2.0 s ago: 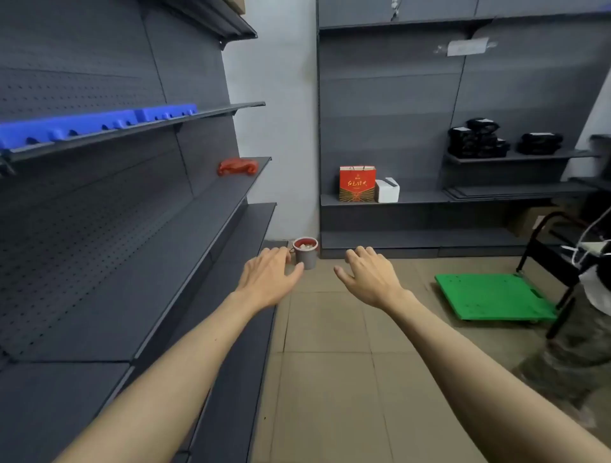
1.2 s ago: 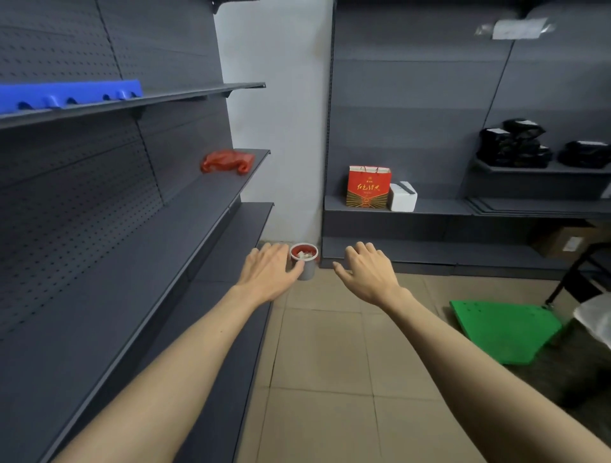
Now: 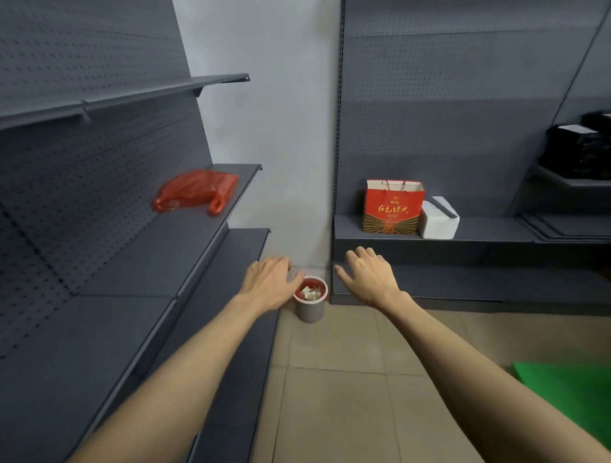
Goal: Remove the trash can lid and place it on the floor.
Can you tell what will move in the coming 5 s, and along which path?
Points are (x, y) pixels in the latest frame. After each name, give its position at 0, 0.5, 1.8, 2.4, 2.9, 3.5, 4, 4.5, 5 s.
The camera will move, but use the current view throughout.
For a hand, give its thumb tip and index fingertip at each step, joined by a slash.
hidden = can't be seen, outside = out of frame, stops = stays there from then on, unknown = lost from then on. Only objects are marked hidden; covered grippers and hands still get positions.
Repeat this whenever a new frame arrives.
white trash can ring lid: (310, 289) (310, 289) (310, 289) (310, 289) (310, 291) (309, 289) (313, 281) (343, 285) (355, 309)
left hand: (300, 270)/(286, 272) (301, 224)/(291, 228) (302, 236)/(296, 237) (298, 276)/(293, 276) (294, 287)/(291, 288) (293, 283)/(292, 285) (298, 275)/(296, 277) (329, 276)/(327, 277) (340, 300)/(339, 299)
right hand: (338, 264)/(352, 265) (327, 225)/(337, 229) (321, 236)/(327, 237) (320, 277)/(325, 277) (324, 284)/(326, 284) (325, 282)/(326, 283) (329, 277)/(330, 276) (362, 283)/(364, 284) (373, 310)/(376, 310)

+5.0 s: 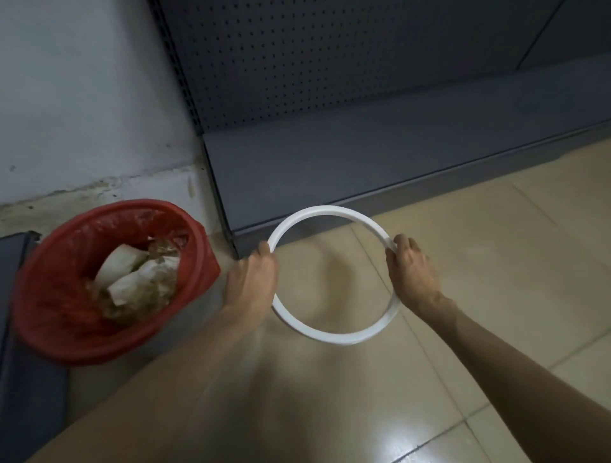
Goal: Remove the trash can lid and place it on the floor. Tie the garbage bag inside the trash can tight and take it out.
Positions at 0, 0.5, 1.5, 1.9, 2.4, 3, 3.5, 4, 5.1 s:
white trash can ring lid: (334, 275) (328, 320) (314, 319) stops
filled red garbage bag: (116, 280) (116, 280) (116, 280) (116, 280) (128, 276) (127, 277) (112, 278) (75, 281) (55, 294)
left hand: (267, 255)/(263, 252) (272, 304)/(270, 291) (205, 169)/(194, 176) outside (23, 320)/(24, 328) (24, 323)/(25, 321) outside outside (70, 237)/(58, 201)
right hand: (391, 250)/(396, 248) (376, 310)/(376, 298) (324, 152)/(345, 161) (185, 175)/(216, 176) (199, 221)/(222, 239) (207, 245)/(210, 251) (206, 202)/(209, 214) (120, 171)/(124, 181) (49, 208)/(41, 235)

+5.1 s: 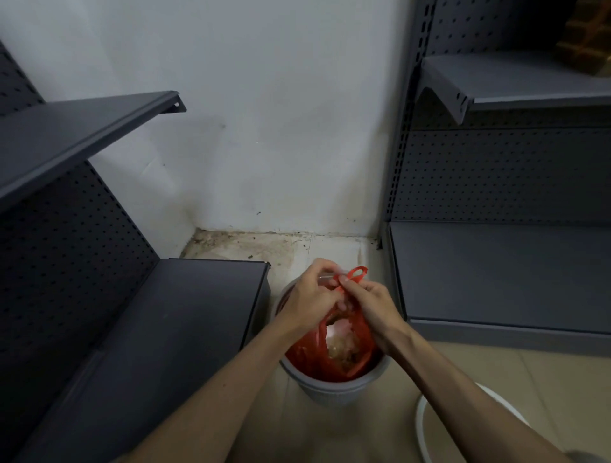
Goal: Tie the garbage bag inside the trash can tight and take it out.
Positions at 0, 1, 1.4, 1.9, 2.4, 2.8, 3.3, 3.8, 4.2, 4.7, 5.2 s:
left hand: (341, 300)/(343, 275) (319, 302)/(327, 301) (325, 306)/(327, 303) (300, 298)/(295, 300) (272, 316)/(266, 321) (308, 289)/(304, 290) (335, 278)/(338, 281) (338, 283)/(340, 289) (334, 328)/(339, 318) (329, 314)/(337, 316) (326, 313)/(335, 317)
right hand: (339, 278)/(331, 294) (333, 312)/(329, 307) (334, 315)/(326, 308) (360, 292)/(356, 301) (387, 312)/(387, 324) (359, 283)/(357, 300) (338, 301)/(332, 311) (334, 294)/(334, 318) (341, 329)/(340, 329) (340, 315)/(333, 311) (336, 315)/(332, 310)

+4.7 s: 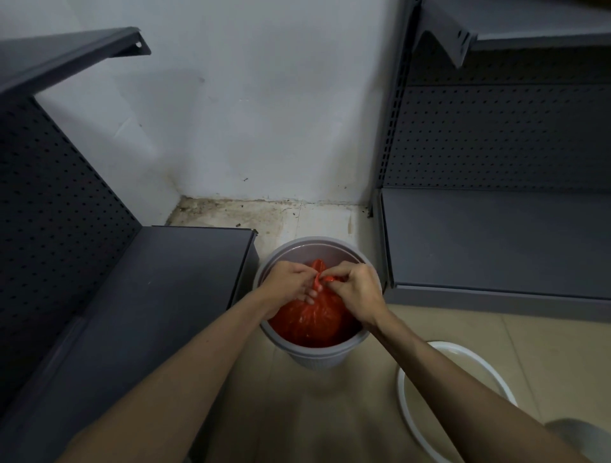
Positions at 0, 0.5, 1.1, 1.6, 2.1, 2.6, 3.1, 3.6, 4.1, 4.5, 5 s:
filled red garbage bag: (315, 310) (315, 310) (315, 306) (313, 306) (315, 313) (313, 307) (307, 115) hidden hidden hidden hidden
left hand: (314, 279)/(322, 281) (311, 278)/(319, 282) (267, 282)/(269, 287) (302, 289)/(297, 283) (316, 299)/(314, 281) (311, 277)/(312, 271) (300, 16)/(303, 27) unknown
right hand: (325, 280)/(318, 276) (321, 280)/(316, 275) (353, 281)/(348, 296) (331, 279)/(331, 280) (317, 296)/(314, 279) (315, 276)/(311, 271) (315, 11)/(309, 30) unknown

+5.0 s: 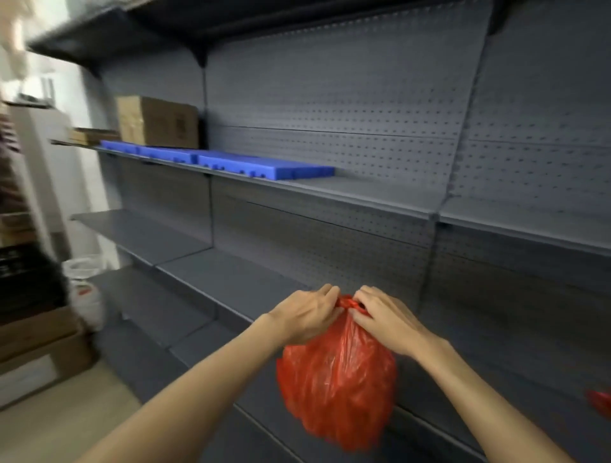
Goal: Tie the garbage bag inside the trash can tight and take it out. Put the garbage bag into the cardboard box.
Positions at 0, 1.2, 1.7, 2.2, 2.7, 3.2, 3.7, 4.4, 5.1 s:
filled red garbage bag: (338, 376) (21, 277) outside outside outside outside outside outside outside
left hand: (345, 306)/(332, 303) (11, 256)/outside outside outside outside outside outside outside outside
right hand: (348, 307)/(356, 311) (16, 254)/(26, 256) outside outside outside outside outside outside outside

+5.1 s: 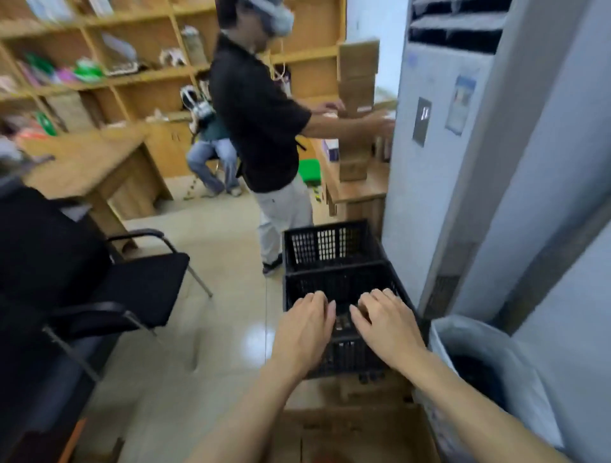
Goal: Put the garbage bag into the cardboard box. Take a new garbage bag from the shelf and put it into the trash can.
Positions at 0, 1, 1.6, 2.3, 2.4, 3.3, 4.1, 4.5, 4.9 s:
left hand: (335, 301)/(326, 312) outside unknown
right hand: (353, 308)/(363, 318) outside unknown

